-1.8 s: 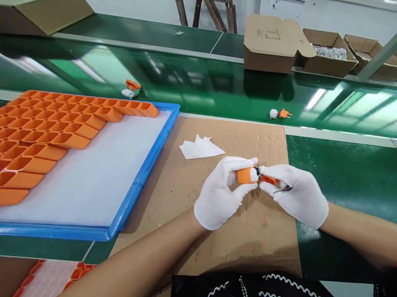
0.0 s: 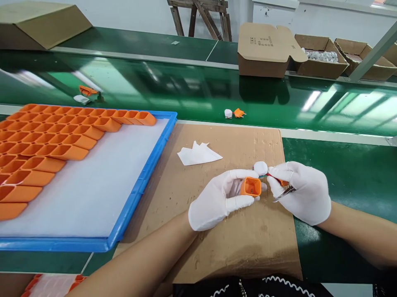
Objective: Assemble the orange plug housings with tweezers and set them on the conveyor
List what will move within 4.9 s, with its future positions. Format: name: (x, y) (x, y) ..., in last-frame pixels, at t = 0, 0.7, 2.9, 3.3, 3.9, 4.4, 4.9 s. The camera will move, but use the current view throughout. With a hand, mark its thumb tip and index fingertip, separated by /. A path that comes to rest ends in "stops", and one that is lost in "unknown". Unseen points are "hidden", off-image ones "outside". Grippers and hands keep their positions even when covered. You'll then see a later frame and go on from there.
orange hollow plug housing: (251, 187) (250, 193) (247, 187) (244, 180) (247, 185) (246, 185) (246, 179)
white-wrapped circuit board wired to orange plug cap: (267, 172) (268, 177) hidden (258, 178) (258, 185) (260, 183) (269, 175)
metal tweezers: (286, 192) (292, 200) hidden (270, 209) (284, 177) (278, 214) hidden
left hand: (254, 201)/(258, 179) (254, 210)/(260, 190) (256, 195)/(256, 174) (256, 189)/(250, 170) (255, 194)/(255, 174) (254, 190)/(253, 174) (254, 189)/(251, 171)
right hand: (273, 175)/(267, 176) (263, 186)/(253, 166) unknown

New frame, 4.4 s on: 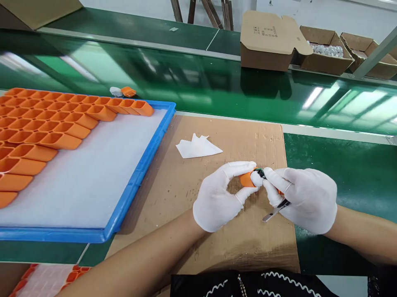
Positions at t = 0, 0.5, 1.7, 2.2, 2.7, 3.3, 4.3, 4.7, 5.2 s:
white-wrapped circuit board wired to orange plug cap: (261, 177) (271, 170) (273, 167) (265, 178) (263, 180) (262, 183) (260, 183) (261, 179) (255, 177)
metal tweezers: (279, 209) hidden hidden (297, 200) (289, 207) (282, 214) (284, 172) (278, 205) (272, 216)
left hand: (255, 185)/(254, 168) (255, 184)/(252, 165) (257, 201)/(262, 178) (250, 184)/(252, 167) (252, 185)/(254, 170) (254, 190)/(257, 173) (256, 188)/(258, 169) (256, 184)/(254, 169) (258, 187)/(253, 169)
right hand: (270, 177)/(267, 178) (277, 168)/(273, 174) (271, 173)/(267, 158) (265, 167)/(274, 188) unknown

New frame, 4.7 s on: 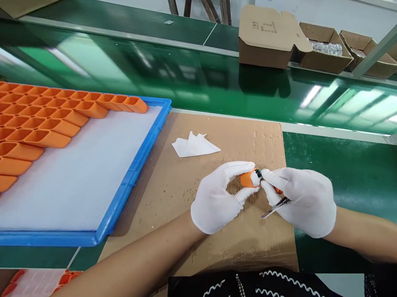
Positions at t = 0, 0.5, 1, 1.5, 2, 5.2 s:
white-wrapped circuit board wired to orange plug cap: (260, 178) (254, 177) (262, 191) (258, 181) (264, 173) (262, 182)
metal tweezers: (278, 205) (271, 216) (290, 170) (281, 190) (287, 176) (287, 213)
left hand: (255, 184)/(253, 169) (257, 187)/(252, 168) (260, 194)/(263, 175) (250, 182)/(250, 166) (253, 191)/(258, 176) (257, 191)/(256, 173)
right hand: (269, 178)/(264, 179) (269, 184)/(259, 182) (254, 194)/(248, 185) (265, 186)/(257, 188) (268, 175)/(266, 176) (270, 184)/(254, 179)

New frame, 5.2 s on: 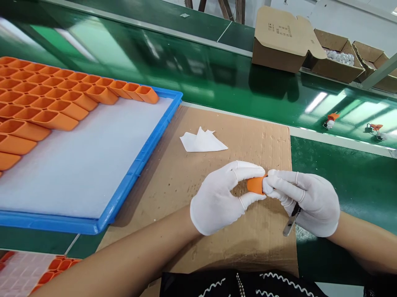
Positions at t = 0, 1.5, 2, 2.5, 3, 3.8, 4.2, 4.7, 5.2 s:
orange hollow plug housing: (255, 185) (254, 182) (256, 184) (257, 184) (254, 183) (262, 191) (254, 181) (255, 183) (253, 173)
white-wrapped circuit board wired to orange plug cap: (269, 185) (266, 181) (264, 182) (262, 184) (259, 182) (272, 198) (265, 182) (261, 182) (277, 170)
metal tweezers: (293, 218) (288, 213) (276, 221) (270, 224) (274, 218) (295, 182) (286, 200) (271, 222) (298, 201)
left hand: (265, 193)/(267, 175) (262, 187)/(263, 172) (263, 192)/(264, 176) (265, 194)/(264, 178) (264, 194)/(258, 175) (268, 202)/(276, 184) (260, 190)/(262, 174) (262, 193)/(259, 179) (262, 184)/(251, 169)
right hand: (276, 188)/(260, 181) (279, 182)/(272, 188) (284, 184)/(279, 196) (280, 189)/(278, 202) (274, 190)/(265, 189) (266, 196)/(256, 193) (272, 183)/(265, 188) (284, 188)/(276, 197) (294, 171)/(282, 176)

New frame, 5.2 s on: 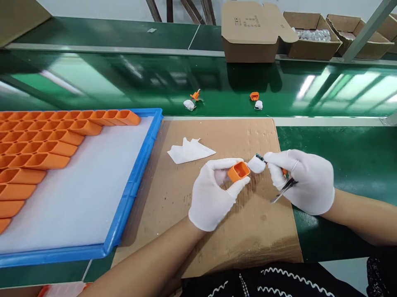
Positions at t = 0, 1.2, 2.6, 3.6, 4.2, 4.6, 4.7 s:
orange hollow plug housing: (239, 172) (241, 184) (240, 181) (241, 182) (244, 182) (246, 179) (246, 178)
white-wrapped circuit board wired to orange plug cap: (261, 163) (265, 167) (256, 178) (256, 179) (255, 177) (259, 181) (258, 180)
metal tweezers: (285, 189) (293, 175) (283, 205) (282, 206) (278, 207) (291, 167) (289, 158)
left hand: (249, 180)/(237, 167) (251, 201)/(246, 179) (249, 188)/(244, 171) (253, 192)/(246, 172) (257, 194)/(244, 174) (257, 191)/(248, 172) (256, 190)/(248, 172)
right hand: (276, 161)/(268, 168) (261, 171)/(252, 164) (258, 182)/(249, 177) (250, 177)/(254, 181) (258, 179)/(251, 180) (262, 168)/(253, 164) (258, 168)/(255, 160)

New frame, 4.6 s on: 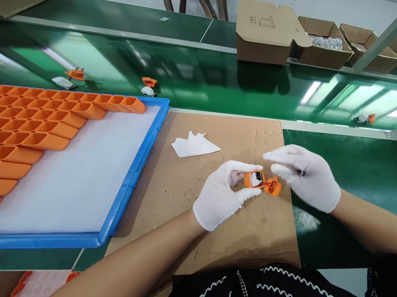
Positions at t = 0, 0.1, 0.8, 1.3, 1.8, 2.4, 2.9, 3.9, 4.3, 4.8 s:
orange hollow plug housing: (252, 179) (251, 179) (253, 189) (258, 196) (253, 178) (254, 178) (247, 176) (251, 183) stops
white-wrapped circuit board wired to orange plug cap: (264, 182) (264, 182) (265, 195) (267, 185) (262, 177) (261, 189) (255, 187) (256, 195) (257, 197) (261, 195)
metal tweezers: (299, 172) (297, 163) (288, 172) (290, 171) (293, 170) (278, 154) (308, 141) (289, 168) (289, 168) (298, 167)
left hand: (262, 192)/(254, 172) (261, 192)/(254, 172) (260, 193)/(265, 181) (274, 196)/(276, 172) (256, 181)/(262, 163) (259, 192)/(262, 171) (257, 192)/(260, 173) (259, 199)/(268, 184) (261, 202)/(268, 185) (258, 204)/(262, 184)
right hand: (269, 170)/(260, 165) (265, 169)/(261, 161) (257, 200)/(252, 189) (258, 203)/(266, 198) (257, 180)/(259, 176) (265, 165)/(266, 163) (287, 145)/(277, 150) (273, 172)/(270, 175) (273, 171)/(270, 174) (277, 169)/(273, 175)

